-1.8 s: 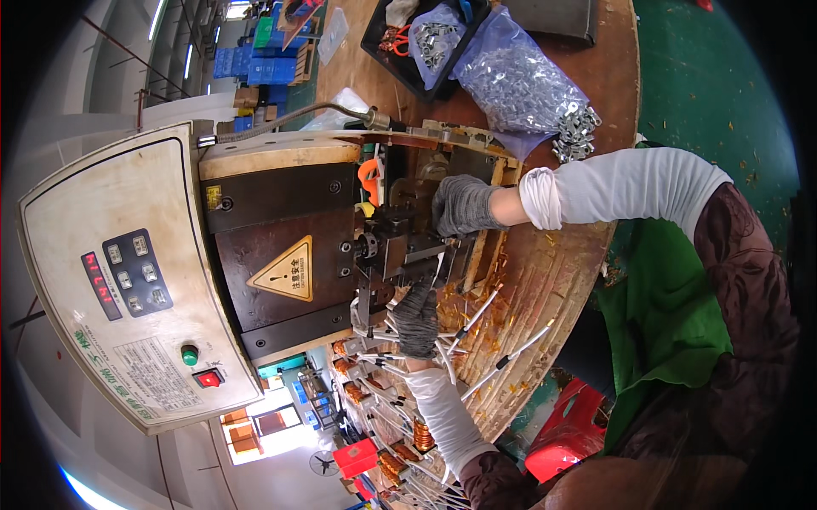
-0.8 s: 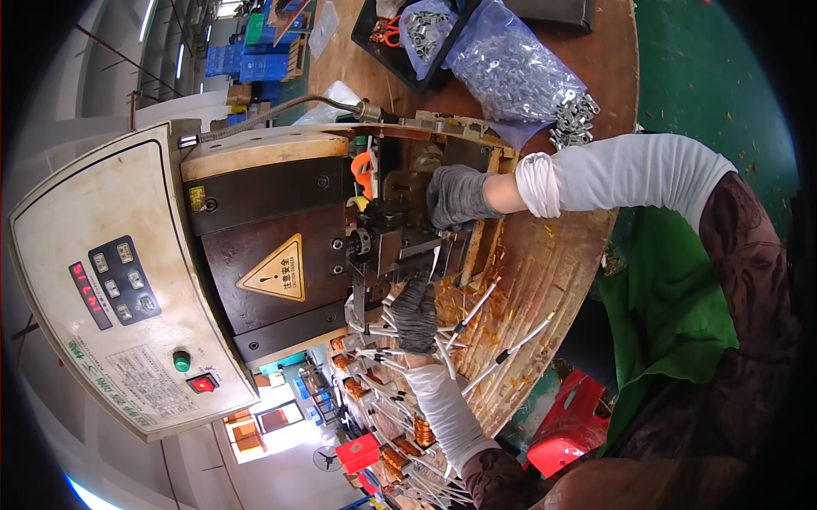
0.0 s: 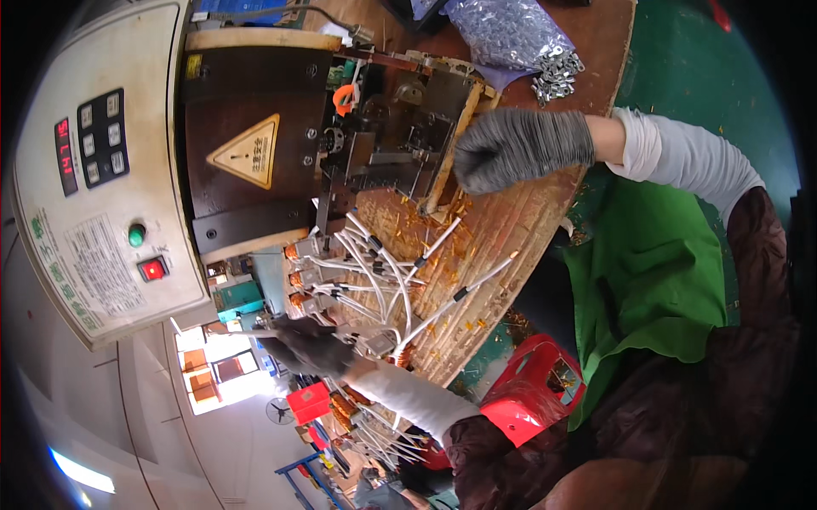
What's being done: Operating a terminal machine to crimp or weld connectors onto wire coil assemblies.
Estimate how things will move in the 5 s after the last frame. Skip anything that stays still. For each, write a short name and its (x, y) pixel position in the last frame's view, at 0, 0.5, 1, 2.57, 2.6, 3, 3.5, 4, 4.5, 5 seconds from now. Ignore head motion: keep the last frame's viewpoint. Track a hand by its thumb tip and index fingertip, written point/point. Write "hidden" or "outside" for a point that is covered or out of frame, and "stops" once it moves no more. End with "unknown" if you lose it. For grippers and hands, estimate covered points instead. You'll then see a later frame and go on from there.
copper coil assembly with white leads: (393, 361) (372, 371) (377, 367) stops
left hand: (277, 326)/(272, 308) (328, 253)/(314, 243) (506, 269)/(499, 246) (503, 262)/(503, 246) (504, 262)/(504, 247) (505, 261)/(505, 248) (491, 260)/(491, 246) (492, 259)/(490, 244) (492, 264)/(489, 242) (483, 272)/(476, 247)
right hand: (475, 194)/(474, 187) (524, 258)/(522, 249) (522, 253)/(521, 245) (540, 129)/(525, 114) (541, 129)/(524, 115) (527, 124)/(513, 118) (510, 237)/(504, 239) (507, 241)/(500, 240) (510, 243)/(504, 243) (501, 236)/(495, 230)

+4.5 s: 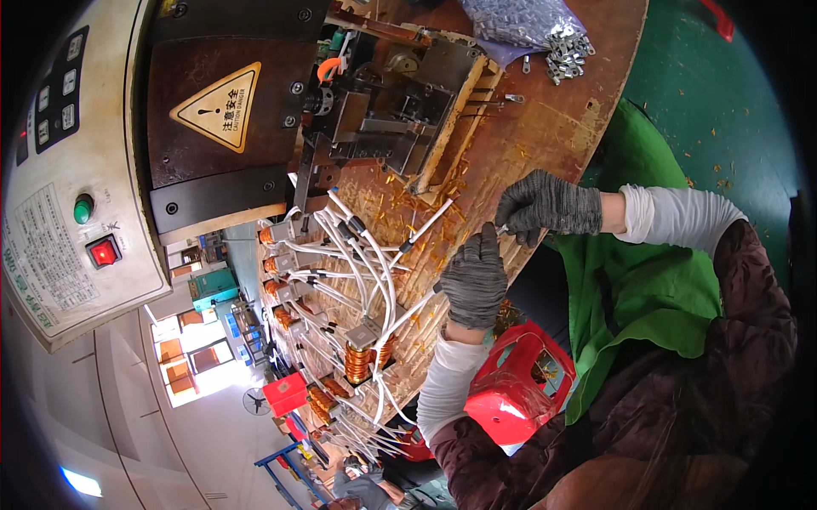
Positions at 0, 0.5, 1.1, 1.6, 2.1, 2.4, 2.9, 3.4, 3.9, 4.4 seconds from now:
copper coil assembly with white leads: (361, 361) (362, 361) (359, 362) (360, 357) (360, 352) (362, 350) (363, 343) (367, 335) stops
silver ring terminal: (502, 229) (492, 225) (446, 191) (433, 166) (423, 152) (419, 147) (414, 141) (403, 143) stops
left hand: (487, 250)/(485, 226) (476, 258)/(469, 232) (417, 249)/(417, 224) (404, 224)/(403, 201) (404, 206)/(401, 187) (399, 202)/(396, 186) (394, 189)/(392, 177) (389, 188)/(390, 178) (388, 192)/(387, 186) (394, 193)/(385, 186)
right hand: (510, 228)/(502, 228) (500, 219)/(492, 214) (449, 187)/(439, 186) (436, 158)/(430, 160) (425, 144)/(421, 143) (420, 138)/(419, 133) (420, 130)/(418, 127) (412, 125)/(407, 124) stops

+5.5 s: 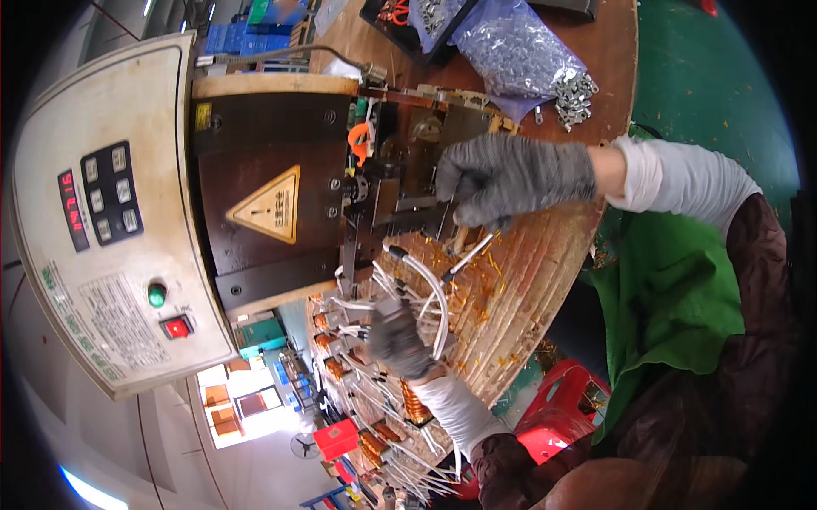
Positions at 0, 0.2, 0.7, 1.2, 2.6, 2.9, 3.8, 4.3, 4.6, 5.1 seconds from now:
copper coil assembly with white leads: (416, 400) (439, 379) (418, 395) stops
silver ring terminal: hidden (533, 151) (533, 151) (533, 151) hidden (507, 167) (480, 232) (485, 226) (482, 227) (484, 237)
left hand: (393, 309)/(383, 298) (317, 316)/(312, 309) (473, 283)/(463, 275) (470, 269)/(465, 260) (444, 274)/(440, 257) (449, 263)/(444, 244) (477, 254)/(473, 239) (482, 259)/(473, 240) (485, 261)/(483, 243) (482, 255)/(483, 243)
right hand: (472, 215)/(475, 208) (502, 227)/(506, 224) (528, 233)/(527, 232) (499, 247)/(487, 238) (548, 143)/(533, 124) (520, 168)/(505, 160) (484, 227)/(478, 226) (489, 216)/(479, 209) (487, 221)/(480, 218) (482, 224)/(476, 226)

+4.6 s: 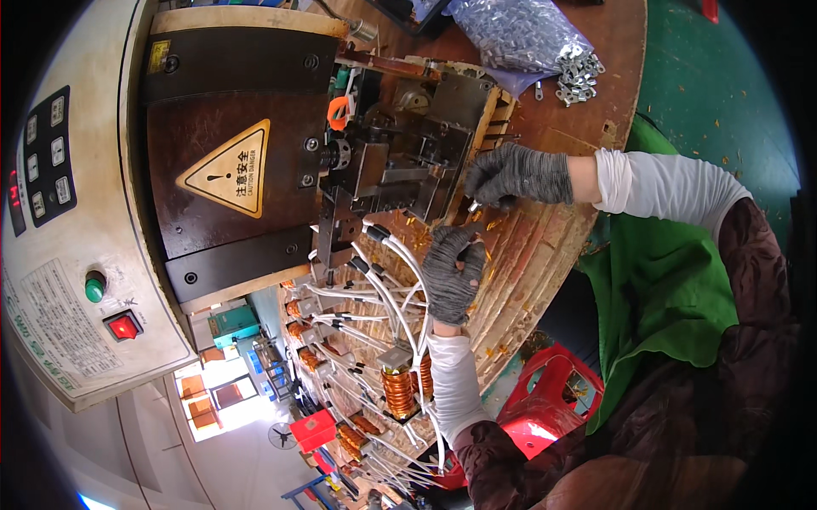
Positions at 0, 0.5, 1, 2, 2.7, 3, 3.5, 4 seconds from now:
silver ring terminal: (474, 207) (476, 217) (476, 222) hidden hidden (472, 220) (464, 218) (462, 218)
left hand: (475, 245)/(474, 225) (473, 238)/(474, 224) (473, 235)/(471, 227) (475, 232)/(470, 224) (475, 230)/(471, 222) (466, 229)/(464, 219) (461, 231)/(459, 217) (453, 241)/(449, 225)
right hand: (479, 201)/(471, 197) (475, 204)/(468, 206) (473, 212)/(468, 213) (494, 213)/(474, 217) (498, 213)/(476, 217) (492, 209)/(473, 211) (479, 212)/(464, 208) (468, 208)/(464, 205)

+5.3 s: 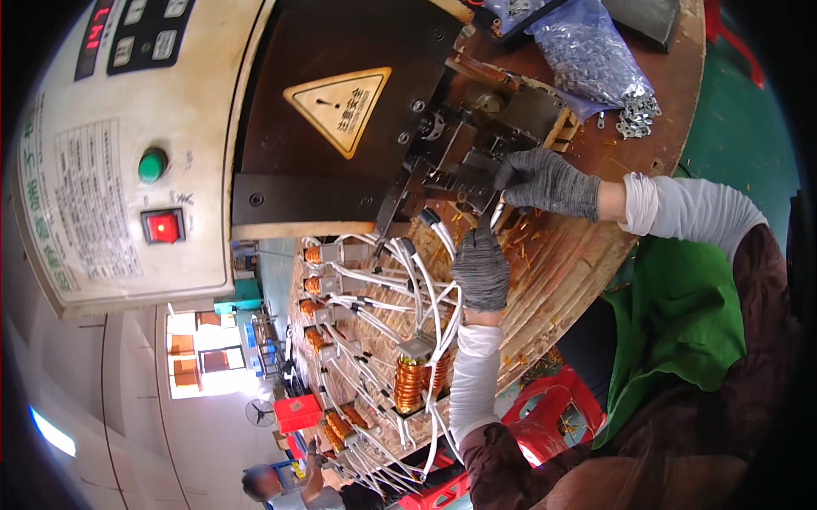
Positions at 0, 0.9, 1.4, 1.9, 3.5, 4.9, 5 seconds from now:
copper coil assembly with white leads: (414, 381) (407, 383) (410, 377) (421, 368) (408, 386) (453, 371) (449, 367)
left hand: (487, 237)/(479, 215) (435, 208)/(435, 201) (428, 205)/(431, 205) (397, 211)/(397, 220) (345, 245)/(363, 245) (475, 235)/(461, 218) (479, 222)/(466, 202)

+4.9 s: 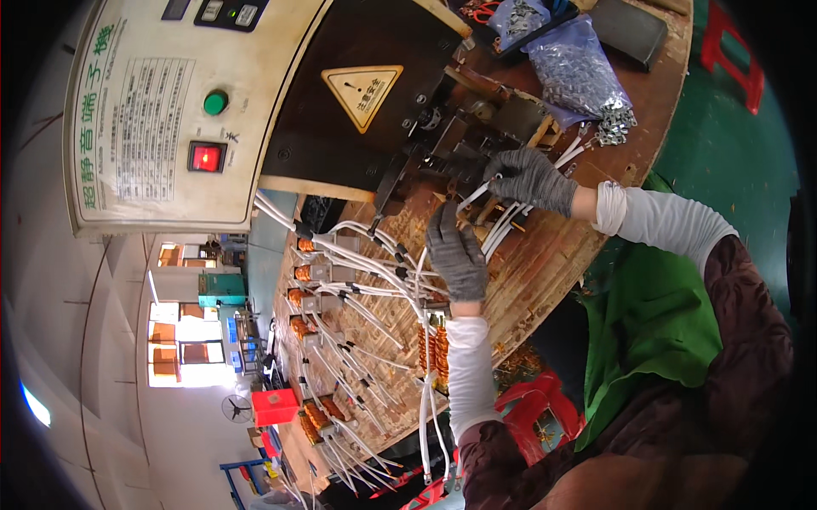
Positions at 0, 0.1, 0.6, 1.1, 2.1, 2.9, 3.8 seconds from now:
copper coil assembly with white leads: (434, 349) (431, 345) (437, 322) (462, 343) stops
silver ring terminal: (494, 180) (497, 181) (497, 170) (471, 174) (465, 177) (469, 176) (509, 193)
left hand: (462, 224)/(449, 206) (465, 213)/(455, 194) (465, 212)/(465, 193) (446, 213)/(443, 203) (442, 215)/(440, 209) (440, 216)/(438, 208) (467, 239)/(472, 217)
right hand: (490, 184)/(488, 180) (491, 187)/(490, 183) (502, 168)/(494, 168) (483, 162)/(479, 162) (480, 164)/(482, 161) (478, 164)/(483, 167) (512, 184)/(510, 188)

